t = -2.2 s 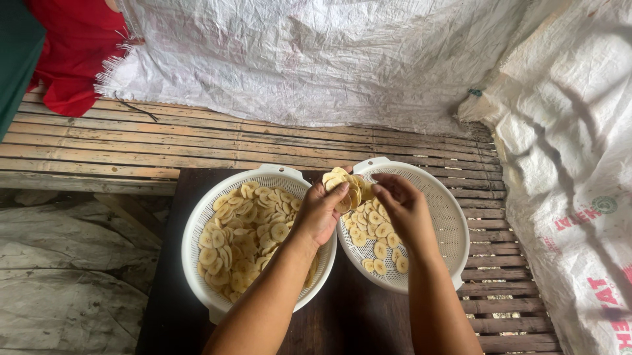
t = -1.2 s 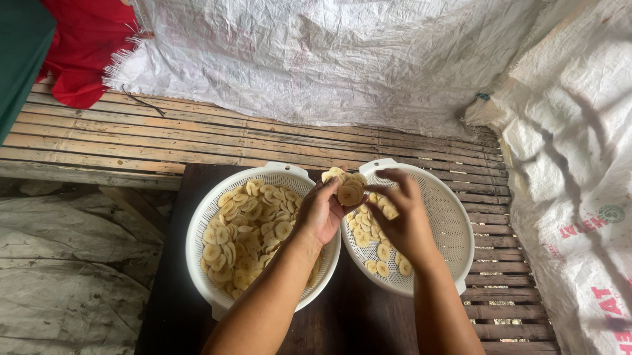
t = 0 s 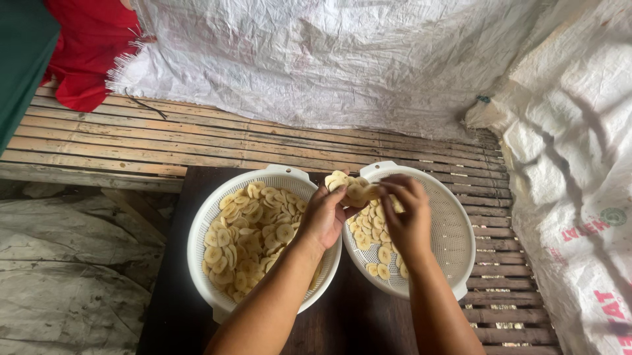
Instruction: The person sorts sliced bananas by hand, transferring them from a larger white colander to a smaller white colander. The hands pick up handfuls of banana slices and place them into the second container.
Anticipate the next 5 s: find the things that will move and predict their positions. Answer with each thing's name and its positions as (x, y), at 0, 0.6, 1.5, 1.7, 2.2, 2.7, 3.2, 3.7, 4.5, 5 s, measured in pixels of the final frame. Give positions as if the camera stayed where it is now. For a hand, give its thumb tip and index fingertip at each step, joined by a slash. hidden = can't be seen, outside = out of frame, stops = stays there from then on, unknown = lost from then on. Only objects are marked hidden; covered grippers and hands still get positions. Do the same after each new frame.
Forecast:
handful of banana slices: (349, 188) (348, 186) (351, 186) (346, 182) (349, 186) (350, 187) (357, 192) (358, 194) (352, 191) (358, 197)
left hand: (343, 186)/(350, 174) (356, 199)/(356, 173) (343, 184)/(354, 171) (339, 183)/(351, 168) (338, 184)/(351, 172) (338, 183)/(353, 171) (346, 185)/(364, 179) (347, 186)/(367, 182) (339, 181)/(364, 179) (344, 181)/(369, 182)
right hand: (379, 192)/(376, 185) (368, 200)/(361, 183) (373, 201)/(377, 183) (356, 203)/(360, 185) (385, 185)/(386, 181) (363, 206)/(369, 196) (380, 198)/(387, 177) (380, 199)/(381, 179) (359, 205)/(354, 192) (373, 197)/(370, 181)

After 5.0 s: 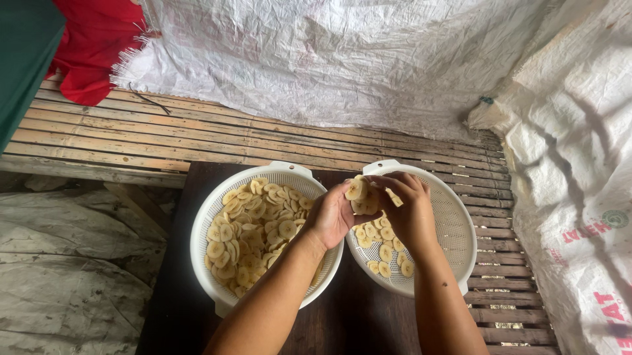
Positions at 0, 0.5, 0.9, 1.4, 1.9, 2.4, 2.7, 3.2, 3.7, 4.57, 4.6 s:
handful of banana slices: (361, 195) (360, 198) (364, 198) (365, 195) (368, 198) (368, 197) (370, 198) (375, 202) (370, 201) (361, 195) (362, 194)
left hand: (347, 180)/(373, 181) (346, 180)/(369, 185) (350, 184)/(374, 181) (353, 191)/(372, 182) (359, 196)/(376, 184) (359, 195)/(375, 185) (373, 210)/(380, 188) (371, 215)/(383, 195) (366, 209)/(376, 188) (360, 195)/(365, 178) (359, 195)/(365, 178)
right hand: (376, 195)/(374, 180) (357, 206)/(353, 189) (377, 199)/(374, 188) (386, 203)/(383, 183) (406, 181)/(404, 174) (397, 190)/(393, 179) (382, 200)/(382, 176) (412, 177)/(413, 176) (419, 175)/(416, 167) (389, 192)/(392, 179) (381, 197)/(385, 181)

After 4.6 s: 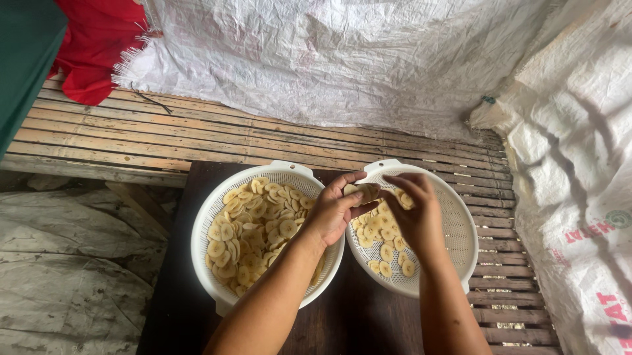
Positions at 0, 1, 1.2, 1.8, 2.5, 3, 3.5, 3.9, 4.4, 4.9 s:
handful of banana slices: hidden hidden hidden hidden hidden hidden (252, 229) (305, 201) (359, 191) (359, 192)
left hand: (360, 193)/(366, 176) (351, 183)/(363, 169) (351, 183)/(363, 169) (351, 183)/(362, 167) (279, 197)/(278, 184) (244, 251)/(250, 223) (252, 247)/(257, 224) (311, 208)/(313, 203) (371, 209)/(373, 196) (365, 200)/(368, 191)
right hand: (382, 195)/(386, 179) (364, 192)/(369, 181) (374, 183)/(376, 176) (400, 180)/(400, 174) (412, 184)/(410, 179) (402, 187)/(398, 180) (402, 186)/(398, 180) (366, 202)/(362, 191) (372, 190)/(371, 181) (374, 183)/(372, 182)

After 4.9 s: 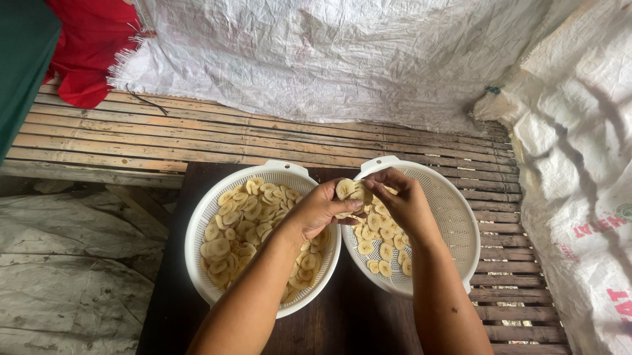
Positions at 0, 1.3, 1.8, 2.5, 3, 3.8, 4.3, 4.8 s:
handful of banana slices: (353, 193) (345, 185) (342, 184) (347, 187) (350, 193) (351, 188) (347, 189) (346, 182)
left hand: (358, 201)/(362, 192) (348, 187)/(353, 177) (337, 178)/(348, 172) (343, 180)/(353, 177) (341, 173)/(361, 173) (346, 190)/(356, 177) (346, 192)/(358, 175) (343, 195)/(352, 174)
right hand: (368, 184)/(366, 183) (394, 175)/(389, 168) (353, 200)/(353, 188) (366, 191)/(367, 181) (349, 191)/(354, 179) (379, 176)/(383, 170) (391, 169)/(389, 162) (360, 192)/(363, 179)

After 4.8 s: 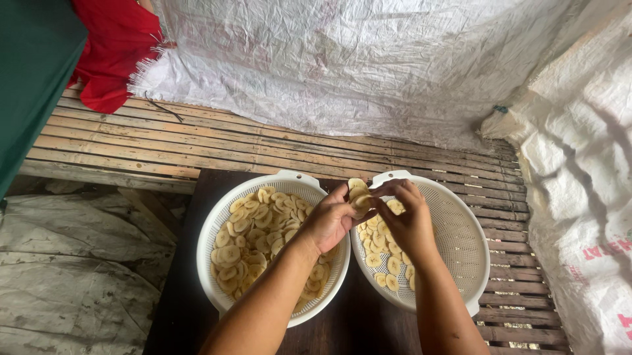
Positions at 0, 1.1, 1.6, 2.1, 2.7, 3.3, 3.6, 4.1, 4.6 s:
handful of banana slices: (359, 194) (360, 196) (363, 198) (368, 204) (372, 215) (360, 194) stops
left hand: (356, 206)/(365, 186) (355, 209)/(369, 179) (357, 215)/(372, 184) (361, 216)/(378, 192) (369, 218)/(386, 202) (348, 193)/(365, 175) (348, 191)/(362, 173) (351, 195)/(365, 178) (354, 193)/(369, 175)
right hand: (374, 204)/(377, 192) (410, 184)/(408, 179) (375, 210)/(374, 201) (373, 212)/(370, 199) (384, 202)/(382, 193) (359, 212)/(359, 194) (368, 209)/(371, 201) (362, 211)/(367, 198) (389, 194)/(392, 188)

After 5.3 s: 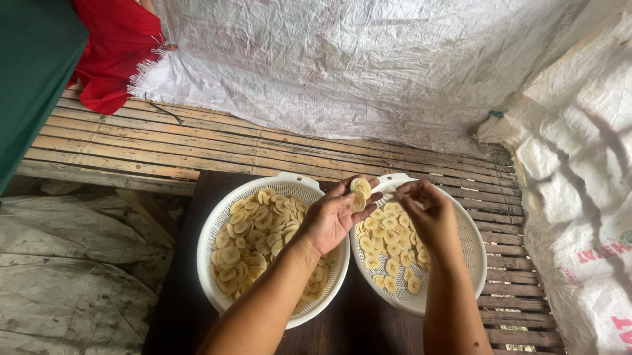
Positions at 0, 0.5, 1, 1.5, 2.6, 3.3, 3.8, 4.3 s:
handful of banana slices: (359, 194) (365, 208) hidden hidden hidden hidden hidden hidden
handful of banana slices: hidden hidden hidden hidden hidden (283, 208) (346, 194) (365, 205)
left hand: (351, 193)/(366, 176) (363, 200)/(371, 182) (351, 199)/(354, 176) (269, 227)/(290, 202) (273, 214)/(299, 207) (278, 213)/(299, 203) (344, 189)/(350, 181) (365, 198)/(371, 187)
right hand: (397, 196)/(397, 193) (407, 190)/(407, 183) (404, 192)/(400, 187) (405, 188)/(403, 185) (405, 189)/(402, 189) (401, 192)/(398, 192) (372, 201)/(375, 181) (414, 187)/(410, 182)

